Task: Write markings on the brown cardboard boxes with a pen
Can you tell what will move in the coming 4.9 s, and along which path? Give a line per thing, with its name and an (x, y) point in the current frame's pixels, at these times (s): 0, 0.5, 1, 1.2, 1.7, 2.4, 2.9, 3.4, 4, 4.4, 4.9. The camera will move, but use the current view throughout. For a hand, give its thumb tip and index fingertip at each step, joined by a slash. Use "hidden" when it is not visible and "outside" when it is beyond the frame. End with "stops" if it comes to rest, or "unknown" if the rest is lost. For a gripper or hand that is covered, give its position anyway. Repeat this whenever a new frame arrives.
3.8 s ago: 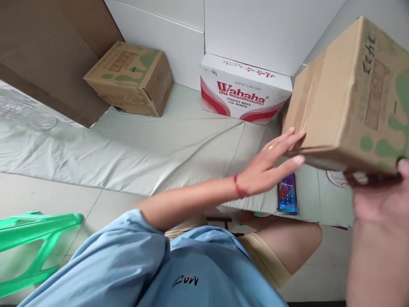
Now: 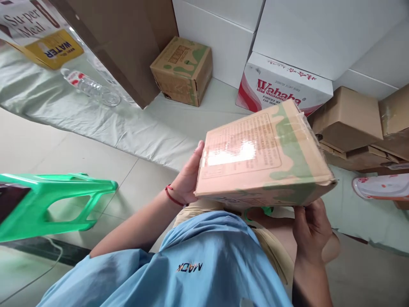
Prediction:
green-printed cardboard box marked 2422: (262, 158) (252, 176) (262, 167) (283, 166) (259, 142) (239, 135) (220, 143) (249, 166) (246, 171) stops
pen: (283, 176) (283, 176) (283, 176) (283, 176) (283, 176) (283, 174) (310, 184) (313, 159) (241, 113) (237, 107) (234, 106)
left hand: (207, 139)/(233, 156) (204, 153)/(206, 153) (210, 145)/(227, 156) (224, 163)/(237, 183) (220, 150)/(219, 143) (270, 181)/(261, 171) (186, 129)/(181, 129) (234, 150)/(222, 138) (257, 179)/(254, 154) stops
right hand: (295, 204)/(300, 191) (305, 206)/(307, 173) (308, 189)/(320, 167) (319, 152)/(336, 126) (282, 139)/(280, 132) (286, 179)/(283, 177) (285, 183)/(289, 181) (292, 146)/(290, 148) (233, 125)/(235, 123) (236, 122)/(237, 125) (238, 123)/(237, 126)

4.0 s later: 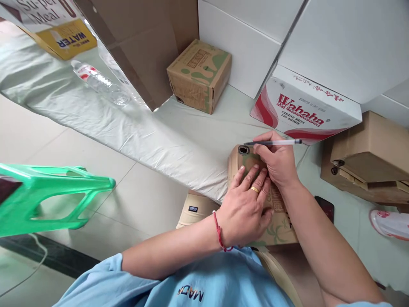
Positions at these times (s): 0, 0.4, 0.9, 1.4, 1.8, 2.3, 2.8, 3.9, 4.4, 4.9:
pen: (273, 142) (267, 132) (264, 132) (268, 134) (269, 136) (266, 139) (270, 140) (267, 143) (337, 140) (306, 205)
left hand: (274, 210)/(271, 179) (275, 211)/(273, 181) (275, 211)/(273, 180) (274, 210)/(273, 181) (274, 209)/(274, 180) (274, 209)/(274, 180) (273, 209)/(274, 181) (273, 208)/(274, 182) (274, 209)/(272, 184) (267, 202)/(271, 187)
right hand: (252, 145)/(255, 142) (256, 141)/(256, 144) (257, 142)/(256, 146) (259, 143)/(259, 146) (260, 144)/(260, 148) (252, 147)/(254, 152) (256, 147)/(257, 151) (250, 145)/(252, 150) (318, 132)/(320, 134) (306, 204)/(309, 210)

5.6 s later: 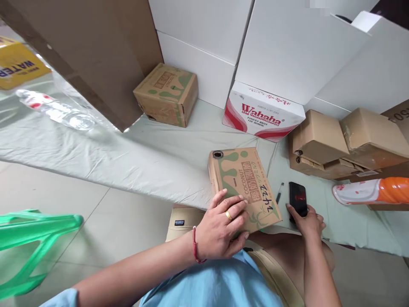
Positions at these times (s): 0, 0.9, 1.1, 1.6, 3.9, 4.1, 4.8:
green-printed cardboard box marked 2422: (244, 189) (236, 189) (242, 190) (235, 188) (125, 127) stops
black smartphone: (298, 201) (235, 175) (229, 174) (259, 180) (304, 209) stops
left hand: (247, 232)/(250, 219) (243, 231)/(250, 223) (243, 231)/(251, 222) (240, 235)/(244, 219) (184, 178)/(184, 177) (195, 179)/(195, 180) (195, 181)/(195, 181)
right hand: (288, 203)/(307, 206) (226, 186)/(246, 168) (221, 185)/(241, 168) (248, 188)/(270, 171) unknown

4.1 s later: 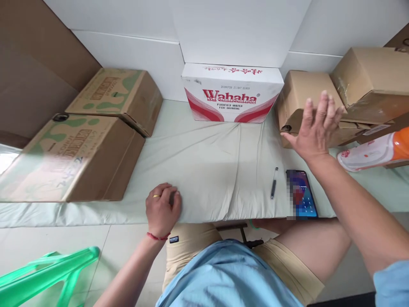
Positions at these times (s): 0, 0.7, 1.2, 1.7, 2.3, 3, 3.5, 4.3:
plain brown cardboard box: (309, 101) (311, 98) (265, 189) (257, 222) (243, 223) (239, 220) (256, 194) (233, 195)
left hand: (175, 192)/(176, 192) (177, 193)/(178, 193) (186, 203)/(190, 194) (214, 290)/(192, 189) (199, 236)/(199, 209) (193, 233)/(198, 209) (200, 236)/(205, 208) (205, 222)/(200, 208)
right hand: (282, 135)/(306, 101) (299, 135)/(314, 109) (312, 209)/(296, 197) (309, 240)/(293, 211) (279, 264)/(289, 197) (273, 251)/(292, 196) (296, 228)/(303, 199) (272, 243)/(264, 249)

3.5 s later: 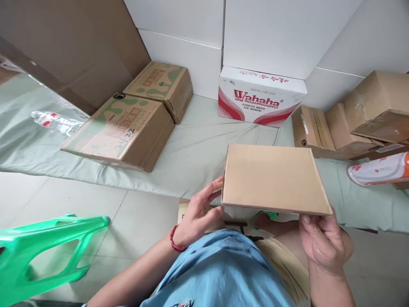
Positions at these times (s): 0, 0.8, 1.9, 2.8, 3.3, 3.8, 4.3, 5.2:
plain brown cardboard box: (275, 179) (257, 175) (257, 196) (277, 196) (272, 179) (272, 177) (266, 180) (263, 182)
left hand: (224, 204)/(228, 185) (226, 197)/(221, 188) (217, 193)/(221, 184) (240, 198)/(235, 222) (277, 232)/(279, 210) (275, 209)/(282, 206) (275, 211)/(279, 208) (282, 219)/(273, 213)
right hand: (305, 216)/(314, 193) (287, 216)/(287, 207) unknown

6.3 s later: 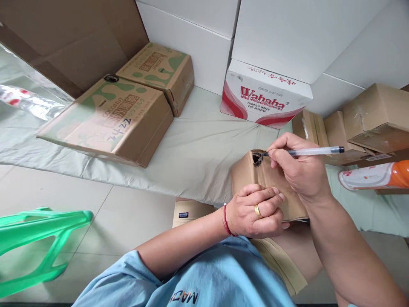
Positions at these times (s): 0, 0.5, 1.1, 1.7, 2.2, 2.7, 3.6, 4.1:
plain brown cardboard box: (268, 185) (269, 184) (274, 182) (277, 183) (276, 184) (273, 187) stops
black smartphone: (308, 186) (308, 186) (308, 186) (305, 193) (309, 204) (308, 203) (299, 203) (341, 195)
left hand: (288, 225)/(278, 217) (290, 224)/(278, 217) (290, 222)/(278, 217) (291, 224)/(279, 216) (281, 222)/(285, 216) (271, 238)/(252, 187) (253, 225)/(234, 171) (243, 210)/(230, 159)
right hand: (272, 150)/(273, 157) (272, 153)/(272, 159) (285, 186)/(291, 194) (297, 199)/(314, 202) (297, 201)/(314, 205) unknown

